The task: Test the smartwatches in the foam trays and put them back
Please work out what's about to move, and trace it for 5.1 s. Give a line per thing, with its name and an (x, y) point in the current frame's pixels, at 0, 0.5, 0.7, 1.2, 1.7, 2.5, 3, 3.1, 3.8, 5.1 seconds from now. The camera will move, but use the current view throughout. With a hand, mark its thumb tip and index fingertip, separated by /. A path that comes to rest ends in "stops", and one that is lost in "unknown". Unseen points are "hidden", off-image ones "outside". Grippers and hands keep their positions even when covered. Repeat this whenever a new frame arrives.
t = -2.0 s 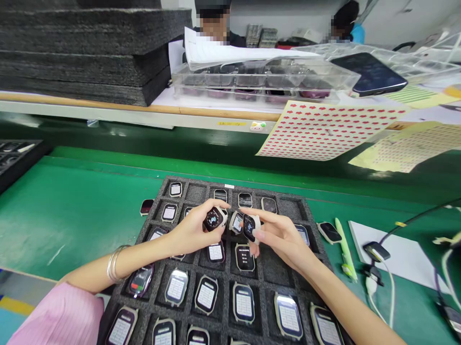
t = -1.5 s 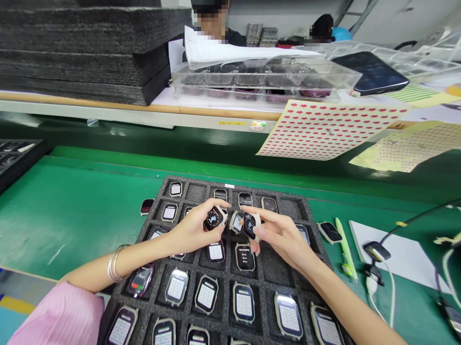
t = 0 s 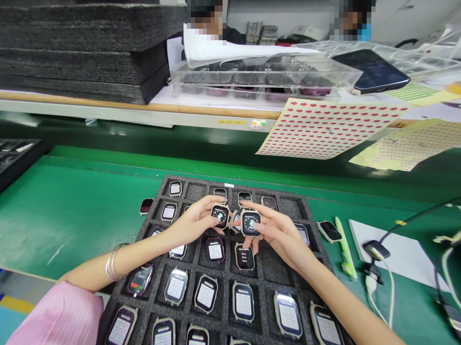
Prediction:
silver square smartwatch: (220, 216) (219, 216) (214, 215) (213, 218) (212, 217) (211, 218) (210, 216) (210, 215) (210, 215) (220, 216)

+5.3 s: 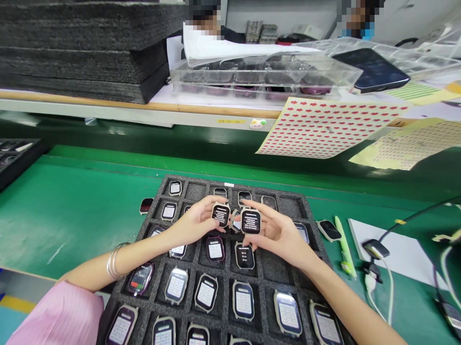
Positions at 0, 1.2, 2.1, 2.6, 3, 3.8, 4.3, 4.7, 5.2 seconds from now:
silver square smartwatch: (221, 216) (217, 212) (197, 194) stops
silver square smartwatch: (251, 221) hidden hidden (296, 210) stops
silver square smartwatch: (220, 194) (220, 194) (223, 195) (221, 200) (221, 214) (220, 221) (211, 224) (216, 221) (222, 217)
silver square smartwatch: (269, 202) (269, 203) (273, 197) (253, 202) (254, 216) (256, 225) (263, 236) (268, 234) (261, 223)
left hand: (221, 224)/(229, 202) (226, 211)/(226, 201) (226, 196)/(222, 197) (232, 190)/(233, 192) (235, 219)/(237, 204) (228, 224)/(233, 208) (223, 223)/(221, 209) unknown
right hand: (246, 234)/(241, 201) (267, 208)/(262, 203) (262, 191)/(262, 188) (259, 202)/(247, 183) (262, 215)/(242, 196) (263, 228)/(242, 204) (265, 240)/(240, 211) (269, 239)/(243, 209) (265, 225)/(248, 202)

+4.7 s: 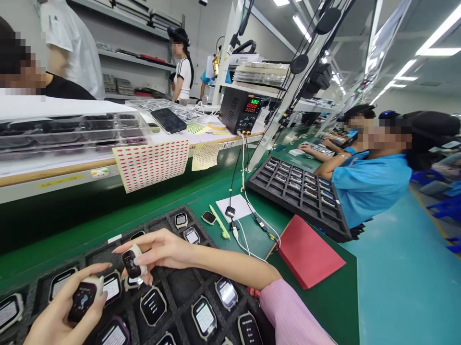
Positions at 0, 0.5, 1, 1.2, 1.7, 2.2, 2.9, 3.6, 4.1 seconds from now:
silver square smartwatch: (88, 292) (93, 281) (88, 281) (90, 276) (89, 276) (92, 277) (88, 273) (81, 260) (81, 269)
silver square smartwatch: (133, 263) (125, 256) (120, 257) (120, 257) (128, 255) (130, 254) (153, 224) stops
silver square smartwatch: (138, 235) (138, 235) (138, 235) (138, 235) (138, 235) (138, 235) (138, 235) (138, 233) (128, 244)
right hand: (138, 265)/(113, 253) (133, 253)/(115, 242) (130, 252)/(112, 241) (128, 251)/(112, 239) (127, 254)/(116, 238) (127, 258)/(117, 237) (152, 230)/(143, 219) (120, 235)/(126, 235) (126, 248)/(117, 225)

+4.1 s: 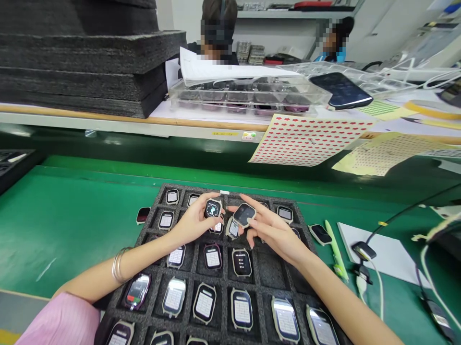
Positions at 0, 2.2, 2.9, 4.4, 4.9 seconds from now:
silver square smartwatch: (212, 210) (207, 234) (213, 225) (219, 222) (217, 206)
silver square smartwatch: (244, 215) (252, 239) (248, 228) (246, 226) (243, 207)
left hand: (222, 219)/(221, 196) (225, 238)/(218, 222) (220, 231)/(226, 217) (223, 227)/(226, 210) (224, 207)/(223, 197)
right hand: (248, 219)/(240, 194) (259, 244)/(235, 217) (253, 225)/(237, 208) (251, 216)/(236, 206) (247, 198)/(234, 193)

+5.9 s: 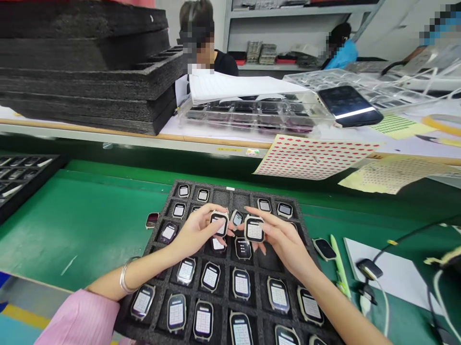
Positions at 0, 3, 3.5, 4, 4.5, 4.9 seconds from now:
silver square smartwatch: (219, 223) hidden (237, 249) (228, 240) (228, 245) (223, 236)
silver square smartwatch: (254, 229) hidden (307, 262) (289, 262) (296, 271) (285, 275)
left hand: (228, 220)/(228, 212) (191, 316)/(183, 214) (243, 255)/(244, 206) (241, 247)/(236, 197) (241, 245)/(241, 206) (238, 243)/(234, 197)
right hand: (258, 222)/(245, 208) (278, 246)/(274, 202) (273, 230)/(265, 205) (266, 246)/(262, 206) (275, 235)/(263, 218) (264, 253)/(258, 213)

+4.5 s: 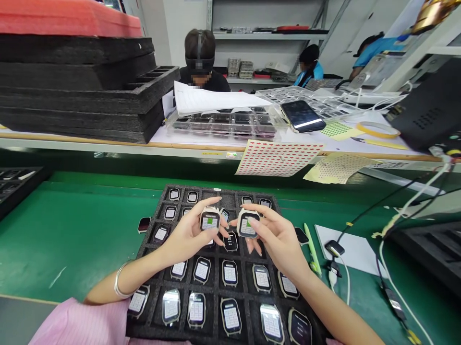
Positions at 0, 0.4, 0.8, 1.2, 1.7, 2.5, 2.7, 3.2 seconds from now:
silver square smartwatch: (210, 221) (206, 216) (208, 217) (210, 195) stops
silver square smartwatch: (249, 223) (241, 224) (235, 218) (227, 199) stops
silver square smartwatch: (211, 215) (211, 215) (211, 215) (211, 215) (208, 213) (210, 203) (208, 199) (210, 214)
silver square smartwatch: (225, 216) (225, 216) (225, 216) (225, 216) (224, 217) (232, 215) (233, 213) (236, 216)
left hand: (223, 228)/(223, 198) (220, 226)/(217, 191) (223, 230)/(217, 193) (215, 203)/(215, 188) (211, 220)/(210, 207) (213, 212)/(213, 198) (212, 211)/(214, 190) (215, 232)/(219, 199)
right hand: (250, 218)/(242, 207) (241, 233)/(237, 203) (234, 230)/(232, 198) (226, 203)/(224, 191) (224, 224)/(223, 212) (228, 225)/(230, 204) (229, 226)/(229, 200) (239, 208)/(231, 203)

